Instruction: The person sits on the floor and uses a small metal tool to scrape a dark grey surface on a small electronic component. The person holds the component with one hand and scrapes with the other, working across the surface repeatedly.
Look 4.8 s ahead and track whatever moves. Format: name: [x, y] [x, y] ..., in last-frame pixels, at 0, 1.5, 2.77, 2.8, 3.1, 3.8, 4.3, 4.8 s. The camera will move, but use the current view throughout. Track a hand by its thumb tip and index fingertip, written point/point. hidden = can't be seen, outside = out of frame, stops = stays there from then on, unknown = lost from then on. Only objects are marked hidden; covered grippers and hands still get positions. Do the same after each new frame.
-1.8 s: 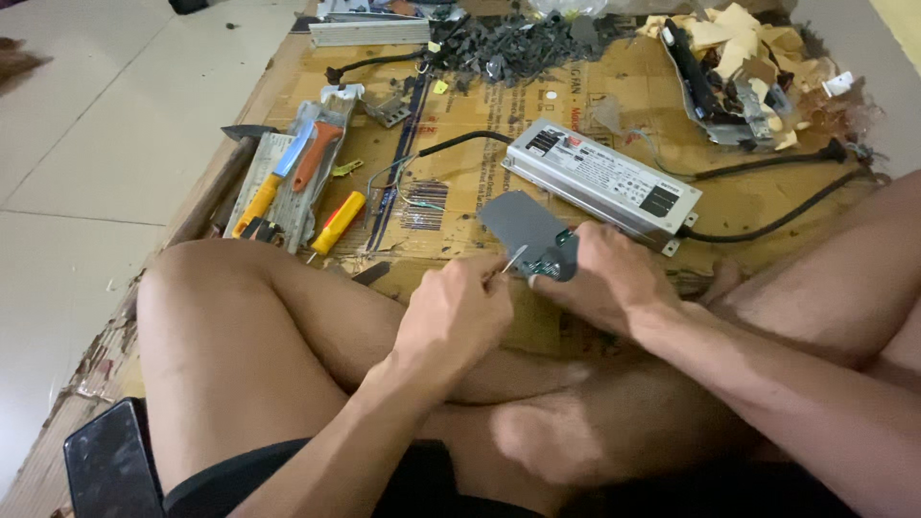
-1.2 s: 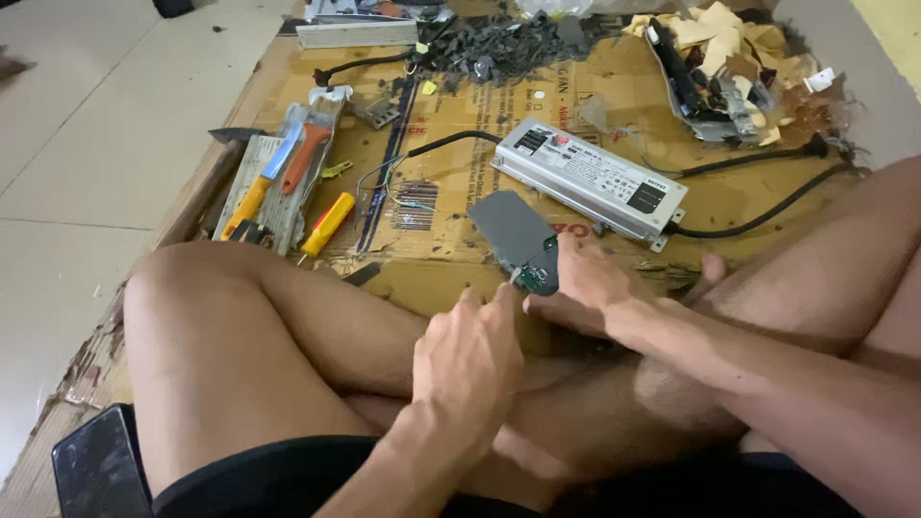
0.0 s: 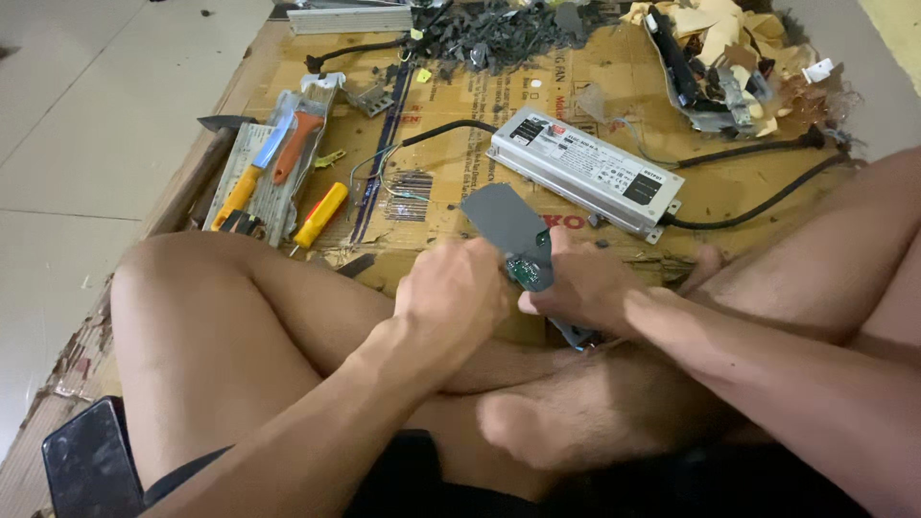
small metal screwdriver: hidden [502, 256] [503, 237] [502, 237] [504, 238] [494, 245] stops
left hand: [481, 277]/[483, 284] [479, 273]/[479, 285] [489, 263]/[505, 254] [487, 263]/[505, 254] [495, 256]/[509, 248] [492, 257]/[496, 247] [483, 250]/[485, 247] [481, 252]/[487, 252]
right hand: [521, 304]/[554, 260] [528, 302]/[542, 237] [519, 296]/[542, 233] [517, 296]/[541, 233] [526, 288]/[549, 242] [512, 224]/[510, 211] [513, 222]/[510, 218] [525, 183]/[524, 190]

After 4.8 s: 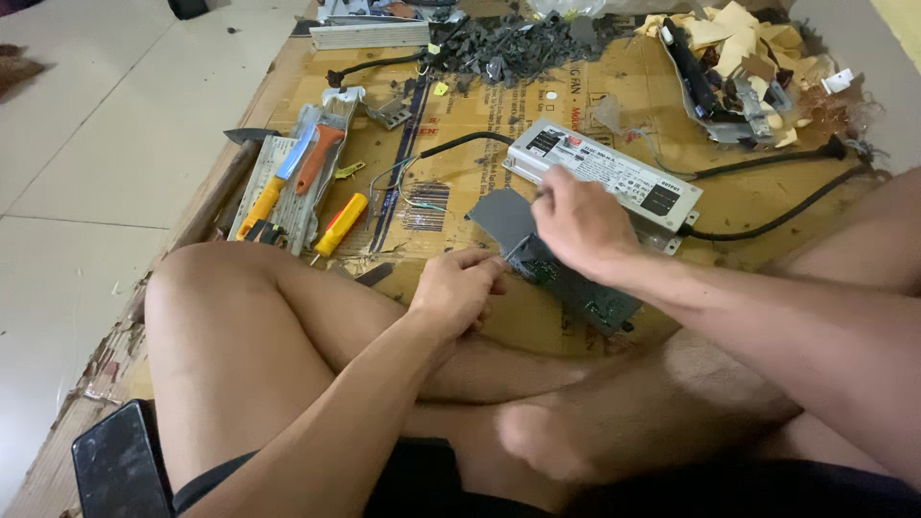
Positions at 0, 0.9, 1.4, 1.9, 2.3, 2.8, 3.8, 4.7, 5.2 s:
small metal screwdriver: [509, 255] [509, 250] [513, 248] [514, 251] [520, 256] [521, 260] [530, 267] [524, 274] [521, 263]
left hand: [499, 263]/[504, 262] [501, 267]/[508, 271] [505, 266]/[515, 267] [507, 272]/[511, 269] [518, 275]/[521, 271] [516, 278]/[519, 274] [530, 284]/[528, 284] [525, 290]/[527, 288] [506, 283]/[518, 292]
right hand: [542, 194]/[541, 201] [554, 235]/[568, 235] [557, 252]/[571, 236] [559, 251]/[574, 240] [551, 258]/[572, 238] [546, 255]/[580, 258] [544, 262]/[558, 285] [523, 264]/[549, 270] [521, 269]/[559, 263]

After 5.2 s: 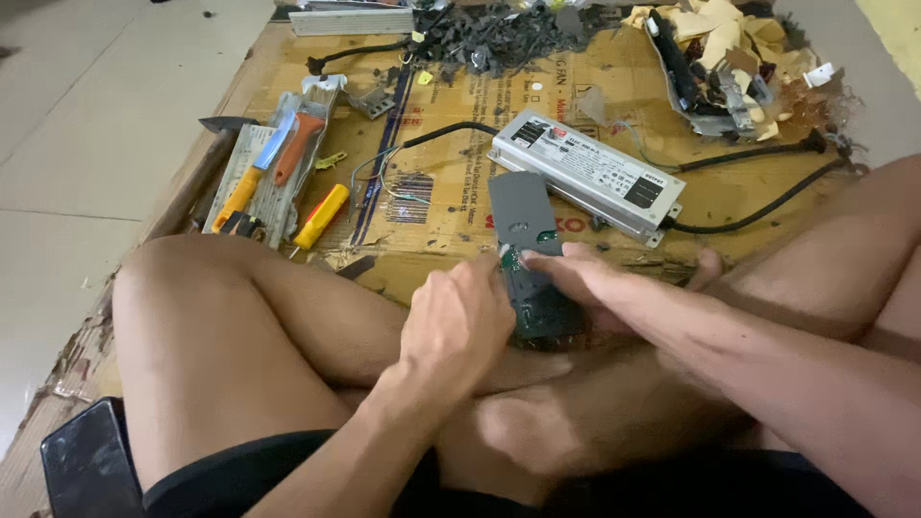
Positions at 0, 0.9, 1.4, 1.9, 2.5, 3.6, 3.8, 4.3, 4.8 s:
circuit board coated in dark grey compound: [535, 259] [537, 261] [531, 258] [537, 255] [539, 263] [543, 260] [543, 260] [537, 252] [570, 250]
small metal screwdriver: [502, 258] [504, 248] [497, 246] [498, 234] [494, 240] [497, 241] [497, 241] [500, 213] [491, 230]
left hand: [486, 278]/[499, 287] [492, 250]/[495, 257] [482, 249]/[496, 250] [483, 256]/[491, 254] [498, 251]/[502, 236] [500, 267]/[503, 245] [499, 268]/[502, 250] [487, 235]/[501, 223] [480, 244]/[488, 236]
right hand: [504, 264]/[543, 257] [493, 267]/[524, 279] [509, 262]/[538, 256] [506, 268]/[542, 265] [499, 269]/[536, 268] [531, 187]/[537, 202] [581, 157]/[584, 161] [509, 275]/[558, 234] [577, 282]/[573, 209]

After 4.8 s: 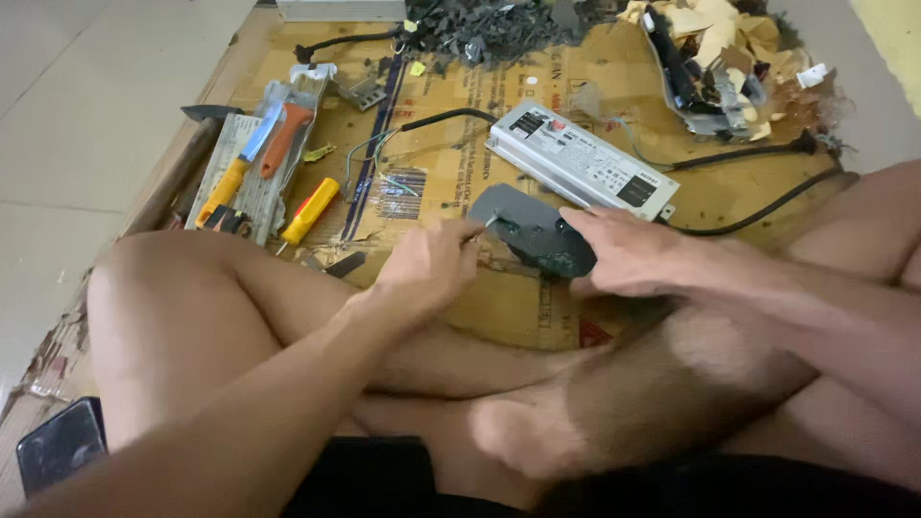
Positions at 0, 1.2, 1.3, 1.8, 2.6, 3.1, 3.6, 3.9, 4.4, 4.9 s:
circuit board coated in dark grey compound: [564, 250] [549, 239] [549, 237] [540, 243] [560, 243] [559, 248] [557, 246] [559, 249] [558, 247] [556, 242]
small metal screwdriver: [484, 229] [487, 221] [483, 225] [468, 243] [477, 243] [494, 246] [495, 249] [500, 250] [501, 248] [510, 230]
flake of dark grey compound: hidden hidden hidden [492, 215] [575, 177] stops
left hand: [473, 243]/[480, 235] [481, 237]/[492, 222] [474, 232]/[488, 217] [465, 257]/[474, 241] [465, 252]/[474, 246] [475, 260]/[489, 253] [482, 261]/[490, 261] [486, 270]/[497, 273] [482, 279]/[490, 274] [503, 241]/[517, 243]
right hand: [570, 282]/[566, 208] [527, 267]/[544, 220] [539, 258]/[539, 216] [488, 232]/[484, 215] [541, 262]/[566, 214] [552, 271]/[556, 220] [551, 260]/[543, 210] [596, 249]/[552, 204] [556, 261]/[547, 214] [541, 272]/[542, 215]

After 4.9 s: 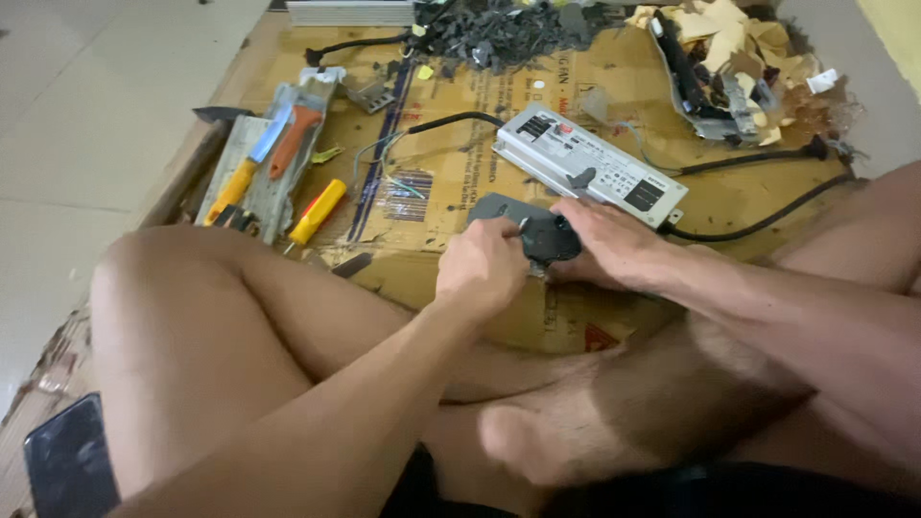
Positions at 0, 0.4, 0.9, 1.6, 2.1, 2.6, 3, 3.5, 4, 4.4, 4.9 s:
small metal screwdriver: [518, 230] [499, 250] [503, 243] [501, 236] [497, 249] [480, 249] [481, 251] [480, 238] [479, 227] [480, 236] [475, 252]
left hand: [511, 241]/[524, 243] [475, 277]/[490, 276] [487, 275]/[502, 272] [492, 247]/[499, 238] [491, 277]/[500, 253] [473, 263]/[479, 265] [468, 266]/[477, 272] [468, 256]/[463, 260] [475, 244]/[479, 250] [482, 238]/[489, 228] [466, 271]/[472, 275]
right hand: [548, 273]/[550, 215] [562, 280]/[560, 222] [545, 278]/[550, 219] [541, 266]/[558, 210] [508, 224]/[524, 213] [520, 226]/[539, 238] [517, 242]/[554, 200] [522, 275]/[537, 212] [531, 271]/[544, 210] [532, 266]/[548, 206] [541, 281]/[536, 223]

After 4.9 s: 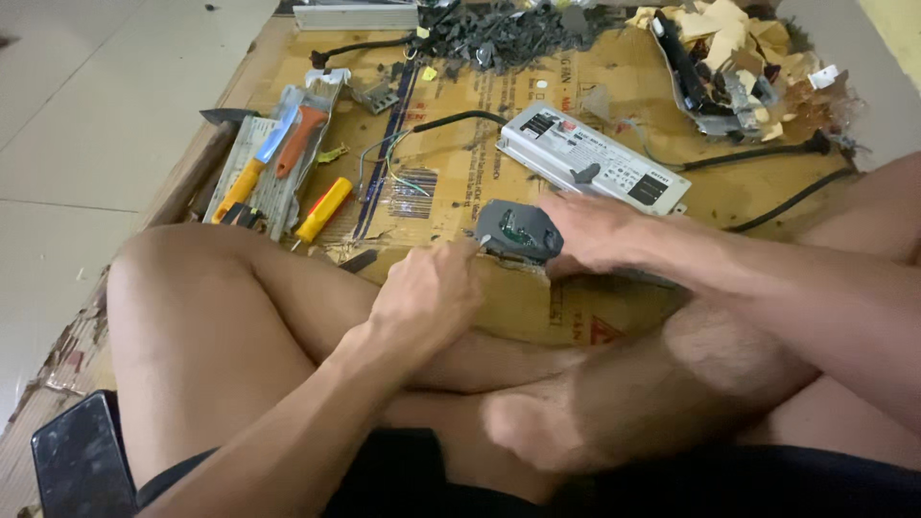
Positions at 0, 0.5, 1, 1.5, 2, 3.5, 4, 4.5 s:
circuit board coated in dark grey compound: [568, 245] [569, 244] [572, 243] [575, 242] [575, 237] [551, 230] [558, 223] [559, 225]
small metal screwdriver: [479, 246] [483, 242] [478, 243] [485, 222] [482, 213] [452, 240] [443, 244] [445, 245]
left hand: [470, 264]/[476, 269] [473, 267]/[475, 278] [461, 260]/[458, 262] [473, 243]/[484, 238] [477, 228]/[490, 215] [452, 246]/[461, 239] [449, 249]/[455, 240] [444, 250]/[454, 238]
right hand: [544, 275]/[538, 218] [550, 281]/[544, 218] [552, 271]/[541, 207] [550, 268]/[543, 203] [546, 265]/[548, 215] [535, 265]/[509, 212] [492, 218]/[478, 232] [486, 208]/[492, 222]

